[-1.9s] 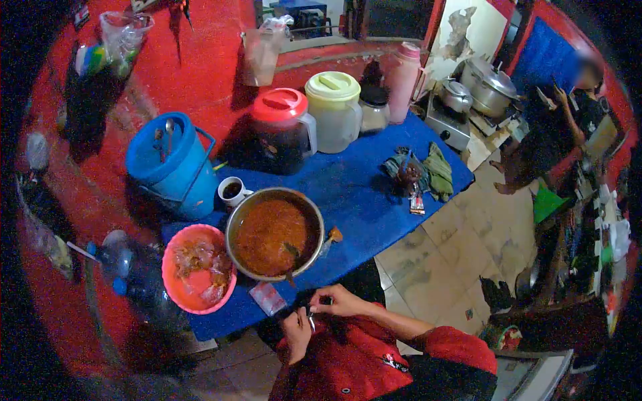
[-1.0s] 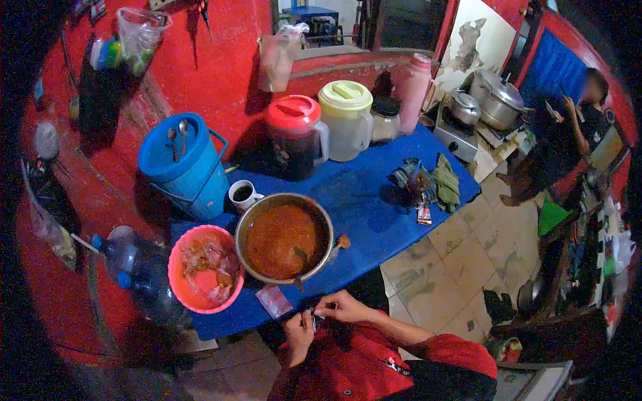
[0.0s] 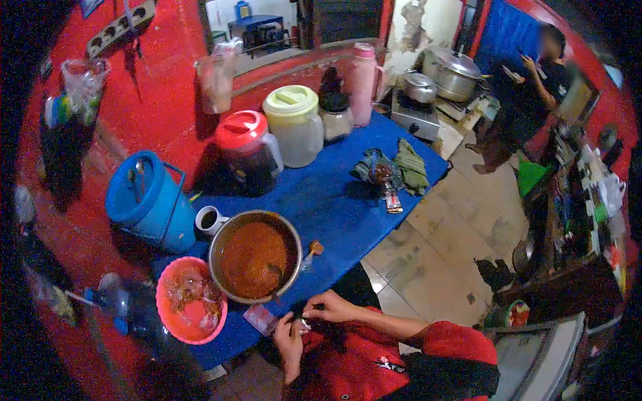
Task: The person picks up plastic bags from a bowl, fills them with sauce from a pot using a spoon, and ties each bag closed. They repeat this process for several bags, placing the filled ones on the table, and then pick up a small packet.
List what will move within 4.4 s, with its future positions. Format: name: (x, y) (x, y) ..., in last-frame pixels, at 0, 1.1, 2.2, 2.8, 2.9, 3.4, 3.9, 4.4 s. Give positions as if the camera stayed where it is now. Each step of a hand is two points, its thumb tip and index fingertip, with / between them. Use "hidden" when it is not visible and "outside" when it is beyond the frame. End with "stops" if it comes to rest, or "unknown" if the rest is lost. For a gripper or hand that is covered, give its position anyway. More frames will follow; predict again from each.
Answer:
metal spoon: (276, 287) (276, 287) (276, 287) (276, 287) (276, 287) (276, 287) (276, 257) (257, 249)
small clear plastic bag: (301, 324) (305, 324) (310, 335) (288, 320) (291, 319) (266, 330) (247, 319) (247, 300)
left hand: (296, 317)/(299, 319) (306, 323)/(308, 325) (299, 322)/(301, 325) (285, 323)/(281, 308) (291, 323)/(280, 308) (271, 327)/(263, 316) (239, 322)/(238, 304) (246, 298)/(237, 290)
right hand: (307, 312)/(308, 310) (314, 327)/(317, 320) (317, 326)/(319, 336) (308, 310)/(302, 298) (309, 325)/(297, 309) (288, 289)/(300, 278) (268, 237)/(275, 236) (247, 218)/(254, 230)

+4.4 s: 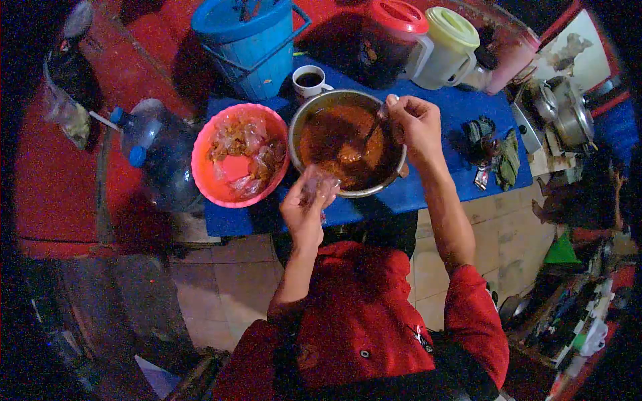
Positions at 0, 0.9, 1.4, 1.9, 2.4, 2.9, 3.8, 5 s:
metal spoon: (368, 136) (388, 151) (382, 171) stops
small clear plastic bag: (320, 184) (311, 174) (341, 212) (349, 238) (363, 236) (355, 244) (342, 243) (355, 240)
left hand: (323, 182)/(314, 167) (316, 173)/(302, 158) (344, 200)/(333, 197) (353, 231)/(348, 227) (356, 236)/(363, 235) (354, 242)/(356, 233) (329, 228)/(334, 226) (350, 238)/(347, 229)
right hand: (389, 97)/(387, 115) (427, 146)/(422, 148) (361, 211)/(358, 215) (365, 228)/(367, 216) (378, 220)/(376, 220) (371, 232)/(360, 237) (367, 243)/(356, 243) (354, 233)/(356, 237)

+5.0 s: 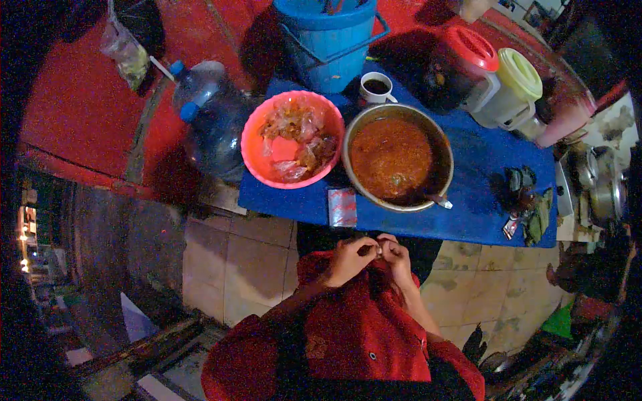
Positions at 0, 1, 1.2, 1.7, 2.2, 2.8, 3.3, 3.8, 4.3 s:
pink plastic bowl: (293, 139) (293, 139) (293, 139) (293, 139) (293, 139) (293, 139) (293, 139) (296, 141) (294, 182)
small clear plastic bag: (379, 251) (318, 143) hidden hidden hidden hidden hidden hidden hidden
bunch of tied sauce bags: (306, 158) hidden hidden (288, 140) (391, 259) (460, 196) (459, 204) stops
small bunch of tied sauce bags: hidden hidden hidden hidden (314, 126) (312, 130) (309, 142) (476, 212) (474, 219)
handful of tied sauce bags: hidden hidden hidden hidden (284, 120) (284, 120) (287, 125) (291, 130) (294, 161)
left hand: (375, 247)/(375, 239) (324, 157)/(327, 131) (319, 161)/(325, 140) (300, 145)/(298, 128) (398, 245)/(403, 228) (322, 148)/(323, 137) (324, 174)/(319, 167) (260, 187)/(252, 185) (260, 224)/(263, 226)
right hand: (380, 244)/(381, 248) (445, 204)/(458, 194) (443, 201)/(455, 191) (448, 214)/(457, 207) (421, 234)/(396, 228) (455, 201)/(466, 192) (443, 235)/(444, 228) (477, 215)/(480, 211) (489, 215)/(483, 213)

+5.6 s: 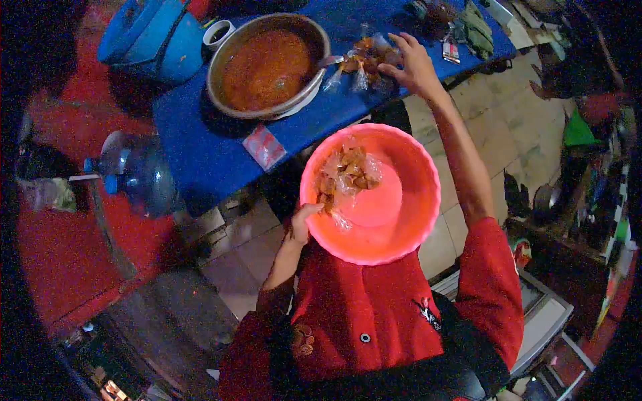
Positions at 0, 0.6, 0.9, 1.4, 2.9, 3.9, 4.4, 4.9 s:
pink plastic bowl: (370, 194) (362, 179) (366, 178) (371, 182) (360, 185) (373, 147) (376, 160) (366, 180)
handful of tied sauce bags: (351, 170) (379, 175) (388, 176) (371, 210) (352, 209) (399, 172) (395, 80) (384, 49)
left hand: (311, 205)/(321, 203) (317, 195)/(322, 183) (320, 186)/(327, 176) (317, 179)/(324, 172) (311, 192)/(316, 181) (313, 157)/(320, 147) (318, 167)/(325, 154) (308, 186)/(319, 183)
right hand: (387, 52)/(394, 41) (391, 179)/(386, 161) (357, 206)/(344, 194) (360, 159)/(350, 150) (354, 213)/(347, 197) (384, 121)/(383, 97) (397, 98)/(394, 82) (405, 44)/(401, 43)

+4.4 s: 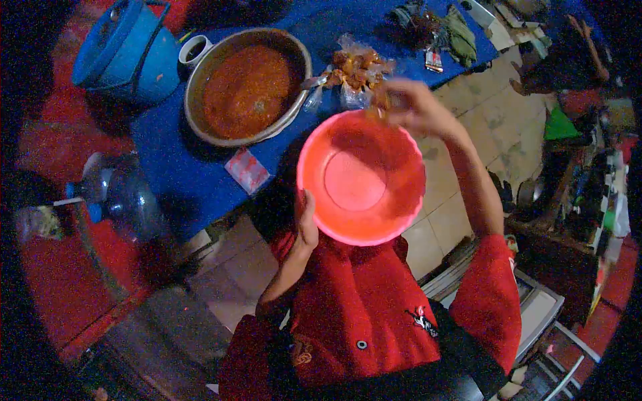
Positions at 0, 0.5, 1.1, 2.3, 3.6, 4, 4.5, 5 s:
pink plastic bowl: (361, 177) (352, 196) (361, 186) (351, 195) (359, 202) (358, 201) (357, 189) (353, 195)
handful of tied sauce bags: (382, 104) (368, 65) hidden hidden hidden hidden hidden hidden
tied sauce bag: hidden hidden (410, 54) (336, 165) (346, 171) (346, 170) (342, 159) (338, 165)
tied sauce bag: hidden hidden hidden (393, 57) (350, 198) (350, 196) (348, 185) (345, 190)
tied sauce bag: hidden hidden hidden hidden (370, 76) (376, 72) (399, 132) (380, 174)
left hand: (304, 190)/(310, 174) (294, 208)/(304, 202) (298, 197)/(309, 183) (292, 204)/(302, 194) (299, 209)/(307, 199) (299, 209)/(309, 198) (297, 199)/(308, 187) (294, 207)/(304, 196)
right hand: (383, 119)/(380, 102) (390, 57)/(386, 56) (428, 22)/(416, 34) (401, 34)/(395, 43) (364, 85)/(368, 64) (376, 71)/(375, 60) (397, 117)/(384, 109) (378, 69)/(383, 54)

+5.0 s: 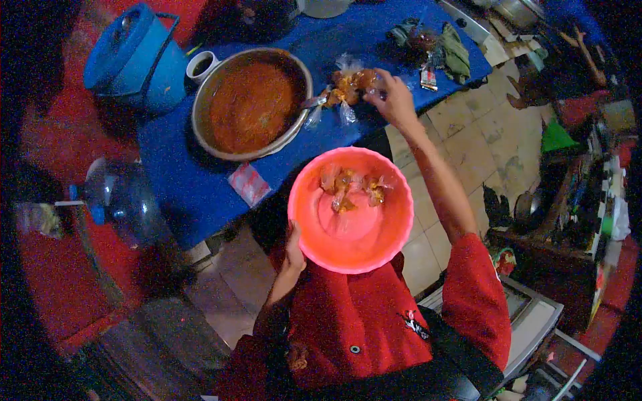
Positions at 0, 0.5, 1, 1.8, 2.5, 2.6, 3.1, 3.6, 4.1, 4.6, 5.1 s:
tied sauce bag: (370, 81) (399, 70) (365, 174) (349, 216) (347, 216) (349, 215) (341, 223) hidden hidden hidden hidden
tied sauce bag: hidden hidden (369, 93) (380, 88) (403, 81) (397, 113) (363, 227) hidden hidden hidden hidden
pair of tied sauce bags: hidden hidden hidden hidden (379, 83) (379, 83) (379, 83) (379, 83) (379, 83) (379, 83) (401, 96)
right hand: (374, 89)/(379, 75) (396, 68)/(392, 60) (376, 168)/(375, 162) (394, 96)/(399, 93) (413, 74)/(405, 68) (404, 97)/(393, 94) (375, 87)/(382, 73) (362, 252)/(348, 245) (365, 207)/(357, 199) (372, 119)/(372, 99) (393, 99)/(399, 97)

